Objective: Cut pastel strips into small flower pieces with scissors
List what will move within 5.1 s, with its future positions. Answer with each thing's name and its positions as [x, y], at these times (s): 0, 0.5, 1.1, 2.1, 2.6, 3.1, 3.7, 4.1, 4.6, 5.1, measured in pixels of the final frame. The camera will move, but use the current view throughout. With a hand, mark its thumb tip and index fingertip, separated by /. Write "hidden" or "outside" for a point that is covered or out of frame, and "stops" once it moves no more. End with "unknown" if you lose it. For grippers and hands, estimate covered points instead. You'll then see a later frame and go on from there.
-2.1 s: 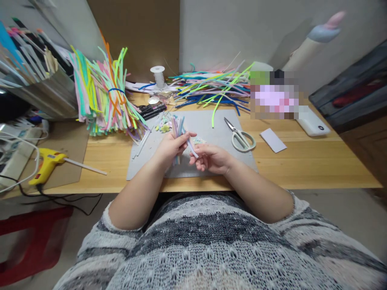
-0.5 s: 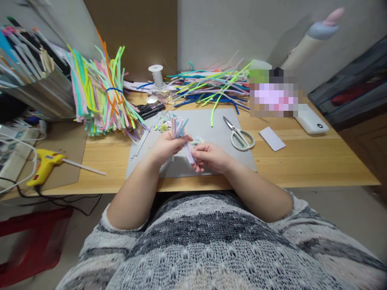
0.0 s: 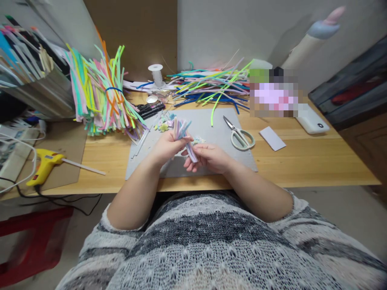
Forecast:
bunch of short pastel pipe cleaners: [189, 148] [191, 138] [192, 141] [191, 146] [193, 147] [192, 150] [191, 149] [186, 146] [185, 144] [179, 146]
bunch of short pastel pipe cleaners: [177, 132] [182, 137] [182, 138] [177, 145] [171, 148] stops
left hand: [192, 139]/[190, 142] [196, 143]/[193, 145] [195, 147]/[193, 147] [188, 154]/[185, 136] [199, 149]/[202, 147] [193, 148]/[199, 147] [194, 147]/[199, 148] [186, 136]/[189, 138] [175, 129]/[176, 130] [178, 130]/[180, 136]
right hand: [192, 148]/[185, 156] [188, 152]/[189, 155] [188, 154]/[191, 158] [188, 155]/[190, 161] [190, 155]/[191, 163] [189, 157]/[185, 159] [192, 159]/[190, 162] [187, 156]/[191, 166] [192, 144]/[192, 162] [185, 157]/[192, 169]

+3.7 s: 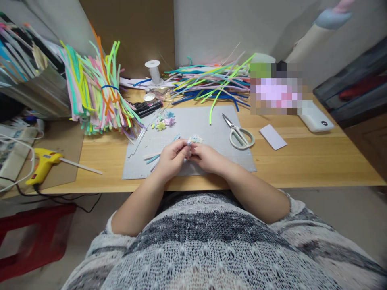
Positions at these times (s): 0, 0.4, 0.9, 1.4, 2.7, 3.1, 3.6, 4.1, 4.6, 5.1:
white-handled scissors: [236, 132] [236, 132] [236, 132] [236, 132] [240, 135] [219, 164] [217, 164] [217, 165] [217, 161] [238, 143]
bunch of short pastel pipe cleaners: [188, 149] [181, 147] [180, 144] [174, 146] [189, 159] [191, 159] [190, 164] [190, 164] [188, 164] [175, 139]
left hand: [190, 147]/[195, 148] [181, 136]/[184, 138] [171, 129]/[172, 129] [172, 130]/[174, 137] [196, 144]/[197, 151] [201, 145]/[202, 151] [201, 149]/[202, 156] [201, 150]/[203, 156] [204, 148]/[205, 151] [188, 122]/[189, 129]
right hand: [189, 158]/[187, 161] [182, 157]/[187, 167] [189, 144]/[187, 162] [180, 157]/[188, 169] [250, 135]/[233, 141] [212, 172]/[217, 169] [209, 166]/[216, 170] [210, 168]/[216, 171] [206, 164]/[214, 167] [231, 150]/[242, 150]

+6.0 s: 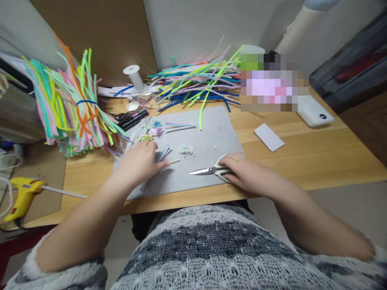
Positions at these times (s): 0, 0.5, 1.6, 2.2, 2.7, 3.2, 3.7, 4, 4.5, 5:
white-handled scissors: [216, 170] [226, 168] [226, 168] [226, 168] [226, 168] [226, 168] [226, 168] [226, 168] [226, 168] [221, 170]
bunch of short pastel pipe cleaners: [157, 163] [157, 171] [156, 165] [156, 165] [156, 166] [139, 176] [144, 174] [147, 171] [146, 169] [112, 198]
left hand: [167, 162]/[157, 151] [165, 167]/[168, 169] [171, 172]/[173, 172] [171, 171]/[171, 174] [170, 171]/[168, 174] [156, 162]/[164, 159] [148, 163]/[163, 164] [156, 161]/[167, 163] [154, 161]/[166, 166] [150, 169]/[160, 178]
right hand: [225, 175]/[220, 171] [184, 173]/[177, 162] [162, 169]/[163, 170] [162, 170]/[162, 172] [162, 171]/[160, 173] [161, 170]/[158, 169] [164, 169]/[163, 173] [164, 169]/[161, 172] [165, 169]/[164, 173] [186, 168]/[181, 156]

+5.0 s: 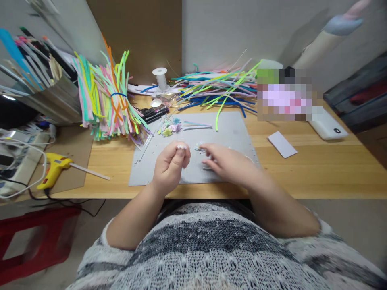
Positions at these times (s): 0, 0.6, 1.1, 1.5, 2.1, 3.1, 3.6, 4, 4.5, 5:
white-handled scissors: [235, 166] [231, 166] [228, 171] [224, 170] [221, 172] [218, 174] [218, 173] [218, 171] [218, 170] [245, 145]
bunch of short pastel pipe cleaners: [180, 151] [187, 173] [201, 165] [202, 166] [198, 160] [187, 170] [182, 172] [179, 174] [179, 172] [169, 174]
left hand: [183, 149]/[188, 160] [199, 149]/[196, 160] [205, 165]/[207, 176] [204, 167]/[211, 175] [206, 157]/[202, 168] [203, 157]/[202, 168] [201, 158]/[200, 167] [202, 157]/[200, 166] [202, 156]/[198, 165] [190, 152]/[185, 163]
right hand: [204, 161]/[199, 150] [234, 172]/[237, 172] [222, 201]/[230, 176] [221, 186]/[229, 178] [215, 184]/[223, 184] [212, 187]/[217, 187] [208, 182]/[216, 187] [207, 178]/[217, 186] [207, 176]/[216, 185] [249, 150]/[247, 149]

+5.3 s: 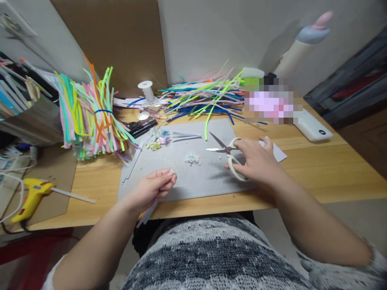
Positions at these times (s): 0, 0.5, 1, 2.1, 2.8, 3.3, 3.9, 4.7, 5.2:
white-handled scissors: [232, 151] [241, 138] [246, 139] stops
bunch of short pastel pipe cleaners: [186, 137] [186, 137] [186, 137] [186, 137] [186, 137] [186, 137] [191, 135] [182, 122] [158, 153]
bunch of short pastel pipe cleaners: [155, 201] [140, 188] [145, 187] [158, 176] [181, 162] [197, 149] [223, 135] [223, 142] [213, 126]
left hand: [174, 173]/[172, 184] [139, 154]/[138, 158] [147, 155]/[145, 159] [150, 145]/[151, 147] [174, 155]/[178, 154] [167, 156]/[165, 149] [192, 138]/[193, 134] [185, 114]/[185, 118] [159, 143]/[158, 144]
right hand: [228, 161]/[232, 151] [243, 143]/[245, 142] [216, 156]/[216, 159] [192, 157]/[196, 158] [183, 166]/[182, 173] [197, 153]/[199, 158] [220, 124]/[220, 130] [219, 128]/[219, 130] [209, 118]/[208, 119]

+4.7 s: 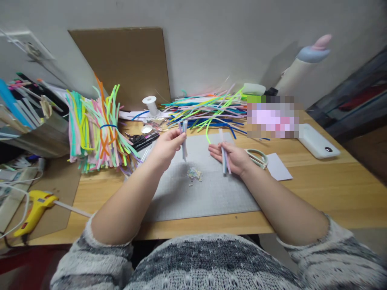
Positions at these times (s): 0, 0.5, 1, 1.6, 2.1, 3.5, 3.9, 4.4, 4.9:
bunch of short pastel pipe cleaners: [184, 140] [159, 171] [161, 177] [165, 177] [174, 189] [184, 183] [198, 153] [199, 149] [199, 149]
bunch of short pastel pipe cleaners: [225, 158] [215, 141] [199, 132] [205, 154] [207, 166] [189, 174] [206, 136] [213, 146] [199, 161]
left hand: [187, 133]/[187, 137] [160, 161]/[160, 161] [163, 165]/[163, 168] [168, 168]/[168, 167] [173, 179]/[175, 177] [191, 184]/[186, 182] [194, 151]/[193, 152] [197, 151]/[197, 154] [187, 172]/[187, 180]
right hand: [221, 144]/[220, 146] [211, 133]/[210, 134] [192, 129]/[192, 130] [211, 155]/[203, 149] [200, 160]/[198, 163] [188, 184]/[185, 179] [210, 144]/[203, 141] [206, 145]/[204, 146] [194, 162]/[192, 163]

